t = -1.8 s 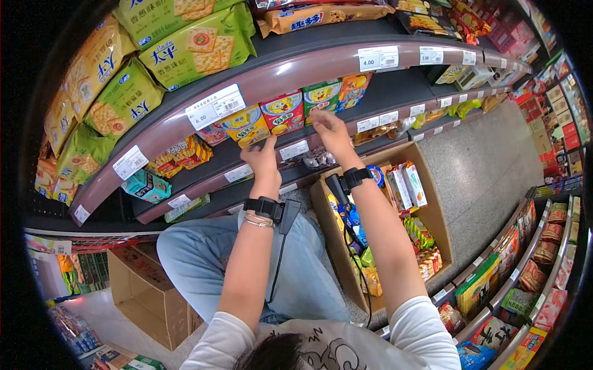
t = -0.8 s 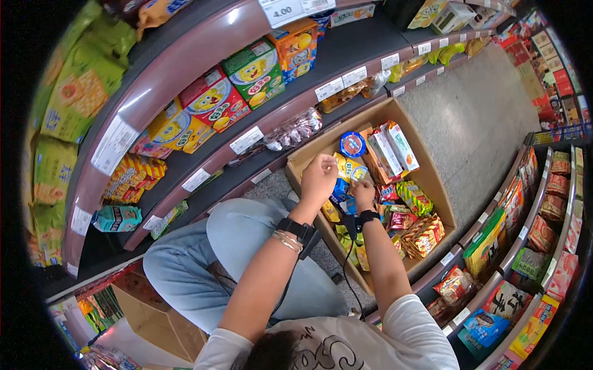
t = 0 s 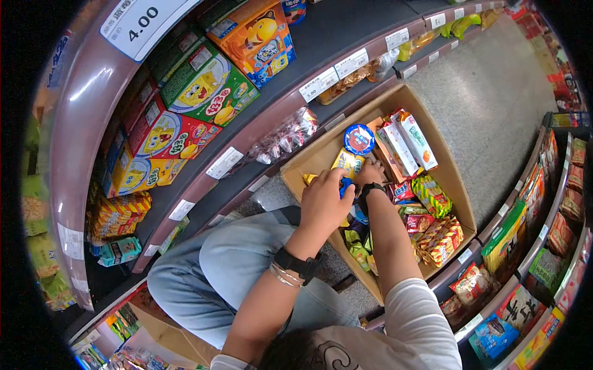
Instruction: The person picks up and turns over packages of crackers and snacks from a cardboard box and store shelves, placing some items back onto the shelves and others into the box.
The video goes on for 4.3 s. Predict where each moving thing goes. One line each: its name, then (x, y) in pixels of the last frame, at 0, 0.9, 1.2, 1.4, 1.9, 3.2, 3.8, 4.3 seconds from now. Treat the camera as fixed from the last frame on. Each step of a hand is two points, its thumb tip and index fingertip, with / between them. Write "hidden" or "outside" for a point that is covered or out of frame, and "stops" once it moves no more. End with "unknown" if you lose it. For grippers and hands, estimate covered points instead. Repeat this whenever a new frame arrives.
yellow snack box: (348, 164) (354, 163) (368, 210) (370, 236) (353, 223) (341, 231) (340, 228) (334, 229)
left hand: (349, 186)/(342, 174) (345, 190)/(336, 178) (354, 217)/(352, 185) (365, 249)/(364, 216) (332, 223)/(342, 210) (334, 247)/(334, 192) (327, 226)/(337, 193) (313, 225)/(333, 198)
right hand: (357, 176)/(369, 160) (366, 179)/(373, 167) (374, 222)/(384, 203) (372, 244)/(394, 217) (368, 241)/(374, 219) (339, 254)/(349, 227) (336, 255)/(348, 228) (332, 257)/(346, 224)

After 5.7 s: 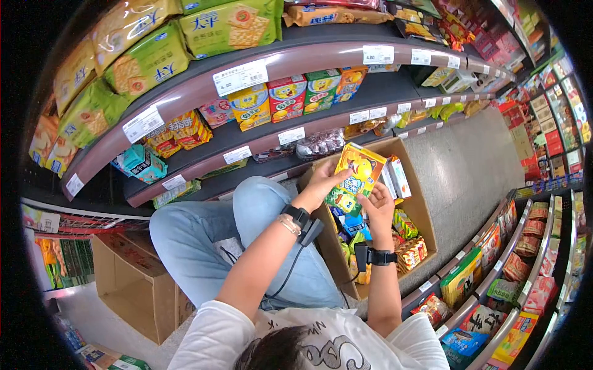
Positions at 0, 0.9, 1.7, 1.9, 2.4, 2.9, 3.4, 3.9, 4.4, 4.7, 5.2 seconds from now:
yellow snack box: (354, 176) (308, 168) (344, 142) (354, 126) (358, 91) (354, 89) stops
blue koala biscuit bag: (352, 223) (352, 223) (352, 223) (352, 223) (352, 223) (352, 223) (352, 223) (352, 223) (352, 223) (354, 202) (374, 200)
left hand: (351, 170)/(350, 161) (304, 165)/(303, 150) (343, 150)/(335, 130) (348, 138)/(341, 117) (343, 126)/(341, 119) (348, 127)/(348, 122) (350, 129)/(349, 122) (343, 131)/(341, 125) (341, 166)/(339, 163) (349, 173)/(346, 171) (357, 179)/(353, 172)
right hand: (360, 197)/(370, 181) (319, 188)/(330, 162) (327, 167)/(361, 138) (337, 147)/(371, 123) (344, 105)/(374, 88) (340, 98)/(368, 80) (339, 100)/(365, 81) (348, 104)/(366, 91) (355, 192)/(359, 191) (351, 221)/(358, 211) (370, 212)/(378, 204)

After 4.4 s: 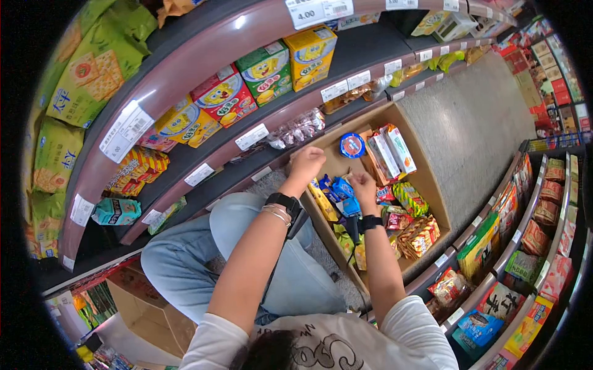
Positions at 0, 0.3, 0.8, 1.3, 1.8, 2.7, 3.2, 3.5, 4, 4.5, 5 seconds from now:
blue koala biscuit bag: (345, 193) (345, 195) (365, 195) (356, 191) (248, 233) (161, 267) (148, 267) (125, 270) (102, 251) (106, 230) (109, 226)
left hand: (323, 156)/(320, 152) (334, 163)/(331, 160) (344, 171)/(339, 161) (353, 197)/(352, 184) (214, 252)/(231, 233) (145, 286)/(155, 269) (135, 286)/(136, 267) (122, 279)/(114, 266) (103, 250)/(101, 253) (104, 232)/(101, 231) (106, 231)/(103, 232)
right hand: (348, 178)/(353, 175) (350, 209)/(356, 196) (368, 201)/(377, 189) (370, 204)/(374, 181) (260, 288)/(255, 235) (167, 295)/(156, 263) (153, 290)/(146, 261) (132, 284)/(125, 265) (117, 256)/(107, 242) (127, 247)/(116, 227) (126, 247)/(117, 235)

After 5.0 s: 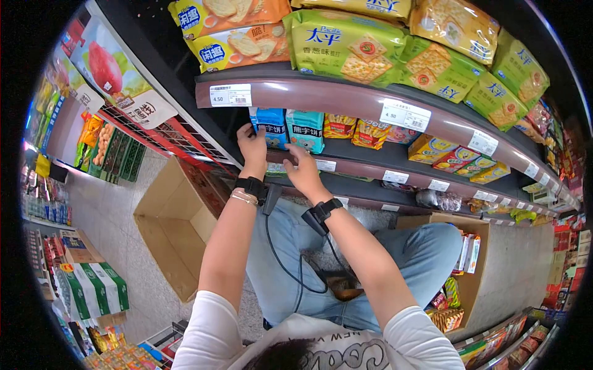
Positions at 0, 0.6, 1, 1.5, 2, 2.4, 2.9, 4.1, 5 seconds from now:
green cracker pack: (416, 288) (416, 288) (416, 288) (416, 288) (416, 288) (417, 288) (450, 282) (471, 265) (475, 259)
left hand: (262, 127)/(250, 123) (370, 164)/(360, 152) (493, 223)/(493, 215) (459, 263)/(458, 260) (455, 267)/(454, 265) (455, 271)/(454, 268) (459, 265)/(454, 262) (468, 249)/(462, 245) (471, 266)/(473, 253)
right hand: (286, 162)/(287, 145) (401, 183)/(401, 174) (518, 258)/(518, 250) (456, 285)/(454, 283) (414, 290)/(424, 285) (412, 295)/(426, 288) (452, 289)/(450, 288) (472, 275)/(478, 270) (480, 272)/(488, 262)

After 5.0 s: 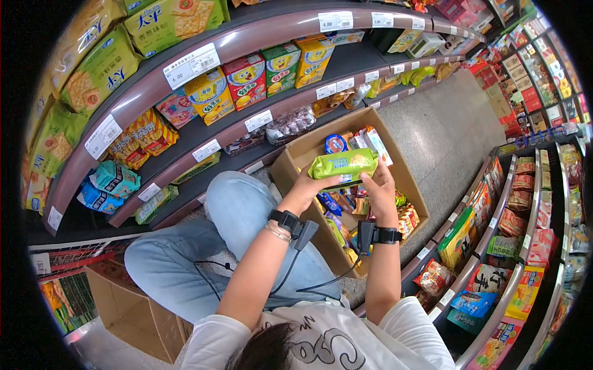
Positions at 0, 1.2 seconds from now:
green cracker pack: (344, 166) (266, 161)
left hand: (340, 178)/(336, 160) (201, 151)/(230, 143)
right hand: (361, 175)/(369, 156) (290, 175)/(297, 135)

